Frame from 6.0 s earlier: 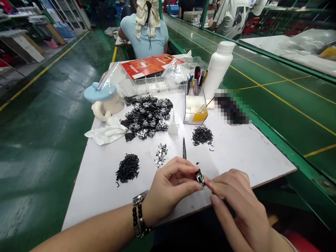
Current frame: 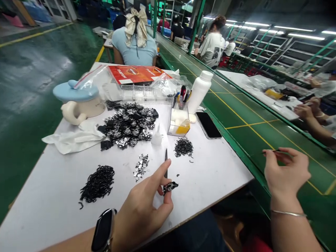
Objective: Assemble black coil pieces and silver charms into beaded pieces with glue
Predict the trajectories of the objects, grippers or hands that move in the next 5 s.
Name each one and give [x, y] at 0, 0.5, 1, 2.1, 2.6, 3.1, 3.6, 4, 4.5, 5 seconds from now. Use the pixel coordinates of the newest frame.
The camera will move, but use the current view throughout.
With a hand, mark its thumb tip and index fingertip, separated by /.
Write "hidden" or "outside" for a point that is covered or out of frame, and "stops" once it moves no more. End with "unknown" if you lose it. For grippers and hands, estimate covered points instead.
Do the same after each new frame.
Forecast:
thin metal glue applicator rod: [273, 151] hidden hidden hidden hidden hidden hidden hidden [247, 136] [196, 114]
right hand: [266, 150]/[279, 148] [257, 155]/[263, 153] [264, 152]/[271, 152] [258, 147]/[265, 146] [270, 154]/[280, 156] [267, 155]/[275, 155] [252, 153]/[253, 155] [237, 134]/[239, 132] [257, 122]/[264, 120] [207, 108]/[211, 104]

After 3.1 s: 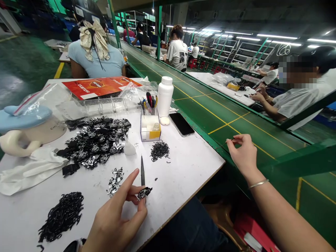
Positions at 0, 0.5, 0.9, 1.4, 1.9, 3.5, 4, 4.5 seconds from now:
black and silver beaded piece: [144, 193] [144, 192] [144, 194] [143, 195] [140, 195] [136, 198] [136, 198] [140, 195]
thin metal glue applicator rod: hidden hidden hidden [207, 129] [161, 119] hidden hidden [166, 116]
left hand: [140, 197]/[136, 170] [140, 198]/[136, 170] [139, 199]/[136, 171] [139, 200]/[138, 172] [135, 200]/[137, 173] [136, 205]/[132, 172] stops
right hand: [229, 140]/[234, 139] [218, 142]/[219, 143] [206, 127]/[207, 125] [210, 116]/[216, 112] [167, 112]/[170, 107] unknown

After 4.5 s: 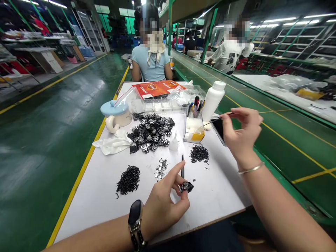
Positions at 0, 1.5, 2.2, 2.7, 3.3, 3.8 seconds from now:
black and silver beaded piece: [186, 187] [198, 196] hidden hidden hidden [199, 225]
thin metal glue applicator rod: [214, 120] [202, 128] stops
small silver charm: hidden hidden hidden hidden [157, 193] [195, 167]
left hand: [182, 194]/[184, 164] [196, 201]/[193, 184] outside outside outside [199, 240]/[200, 216]
right hand: [222, 117]/[227, 112] [204, 201]/[197, 186] [145, 190]/[140, 191] [142, 187]/[142, 190] [160, 189]/[157, 192] [197, 170]/[199, 167]

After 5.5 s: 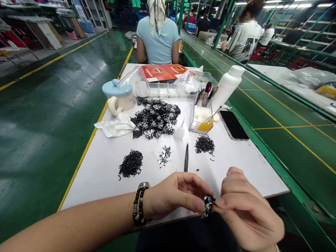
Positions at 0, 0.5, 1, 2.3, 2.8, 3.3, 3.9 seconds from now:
black and silver beaded piece: [208, 205] [209, 209] [211, 213] [210, 208] [210, 206] stops
left hand: [207, 213]/[209, 195] [209, 220]/[211, 199] [207, 231]/[211, 204] [207, 222]/[209, 199] [210, 216]/[210, 198] [211, 212]/[211, 196] [210, 213]/[211, 196]
right hand: [218, 203]/[218, 206] [220, 208]/[220, 212] [215, 216]/[221, 215] [217, 209]/[218, 207] [220, 207]/[216, 204] stops

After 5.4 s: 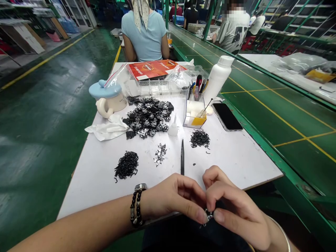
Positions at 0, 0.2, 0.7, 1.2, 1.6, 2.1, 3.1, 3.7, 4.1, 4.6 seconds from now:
black and silver beaded piece: [208, 216] [207, 212] [208, 209] [207, 207] [201, 190] [200, 185] [199, 180] [199, 179] [200, 181] [200, 182]
small black coil piece: [208, 152] [208, 152] [208, 152] [208, 152] [207, 152] [215, 154] [207, 183] [206, 182] [206, 183] [207, 184]
left hand: [207, 227]/[208, 205] [207, 222]/[208, 206] [209, 222]/[207, 206] [207, 208]/[211, 203] [199, 184]/[207, 185] [196, 183]/[204, 179] [200, 183]/[201, 172] stops
right hand: [214, 216]/[211, 212] [214, 212]/[210, 212] [213, 211]/[202, 208] [217, 203]/[197, 192] [211, 151]/[207, 152] [219, 154]/[217, 154] [208, 185]/[208, 184] [210, 186]/[205, 182] [213, 188]/[207, 184] [213, 187]/[207, 185]

